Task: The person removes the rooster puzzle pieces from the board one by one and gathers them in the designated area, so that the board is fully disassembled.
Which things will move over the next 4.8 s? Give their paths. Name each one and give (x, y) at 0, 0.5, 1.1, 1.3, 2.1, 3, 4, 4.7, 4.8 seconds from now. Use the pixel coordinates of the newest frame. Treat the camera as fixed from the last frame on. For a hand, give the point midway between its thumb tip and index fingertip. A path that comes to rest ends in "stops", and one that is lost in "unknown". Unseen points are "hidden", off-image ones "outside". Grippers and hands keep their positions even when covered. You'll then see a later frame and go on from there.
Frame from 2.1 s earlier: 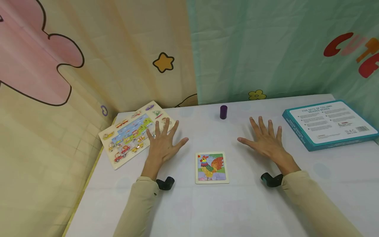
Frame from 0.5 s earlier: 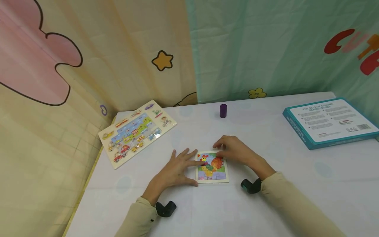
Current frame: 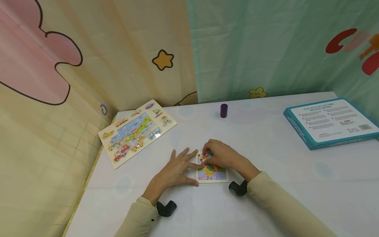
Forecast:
puzzle piece with sun and rooster head: (203, 158) (202, 158) (202, 158) (202, 158) (217, 154) (235, 153) (235, 154) hidden hidden
right hand: (203, 160) (202, 159) (202, 156) (201, 157) (217, 152) (236, 151) (231, 149) (206, 159) (206, 159)

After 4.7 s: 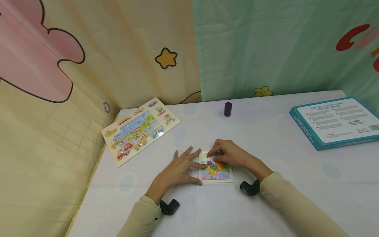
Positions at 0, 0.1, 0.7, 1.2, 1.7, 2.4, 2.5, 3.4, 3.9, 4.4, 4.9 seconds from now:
puzzle piece with blue sky: (213, 157) (213, 157) (213, 157) (215, 156) (213, 154) (233, 152) (239, 152) (252, 154) (251, 153) (251, 153) hidden
right hand: (209, 159) (209, 159) (209, 158) (211, 160) (213, 155) (234, 151) (241, 150) (253, 151) (253, 151) (252, 149) (228, 150)

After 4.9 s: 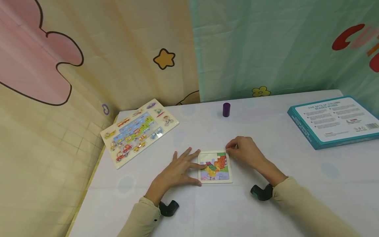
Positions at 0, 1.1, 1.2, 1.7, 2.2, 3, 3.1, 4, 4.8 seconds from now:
green corner puzzle piece with red tail: (221, 157) hidden hidden hidden hidden (223, 156) (223, 157) (263, 153) (264, 154)
right hand: (227, 151) (217, 152) (217, 152) (218, 154) (218, 153) (219, 159) (220, 160) (262, 150) (263, 151)

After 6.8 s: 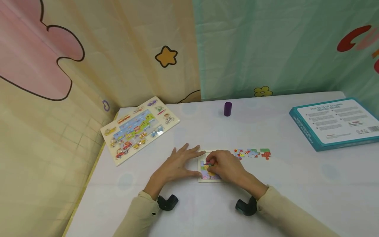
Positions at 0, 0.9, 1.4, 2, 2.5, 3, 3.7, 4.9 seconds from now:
purple and green edge puzzle piece: (204, 167) (204, 167) (204, 166) (208, 163) (236, 161) (241, 166) (241, 166) hidden
right hand: (207, 167) (206, 168) (206, 167) (210, 162) (238, 159) (244, 163) (244, 164) (217, 166)

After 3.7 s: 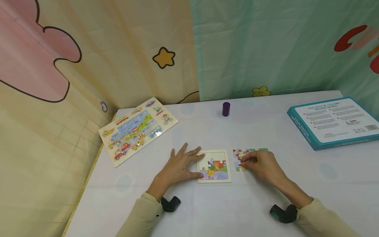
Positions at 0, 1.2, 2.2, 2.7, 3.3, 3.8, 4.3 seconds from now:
puzzle piece with rooster body and wing: (213, 166) (213, 166) (212, 166) (215, 164) (250, 164) (254, 167) (253, 166)
right hand: (243, 164) (216, 166) (214, 167) (217, 164) (252, 159) (256, 162) (256, 162)

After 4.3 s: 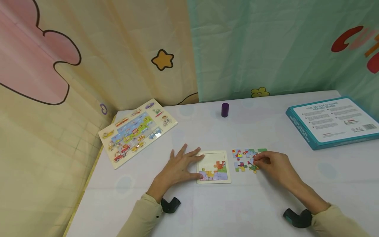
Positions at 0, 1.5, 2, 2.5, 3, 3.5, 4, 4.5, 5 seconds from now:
puzzle piece with orange tail feathers: hidden (221, 166) (221, 167) (221, 165) (256, 163) (265, 164) stops
right hand: (255, 163) (223, 168) (219, 170) (219, 167) (255, 163) (266, 164) (264, 166) (258, 161) (214, 173)

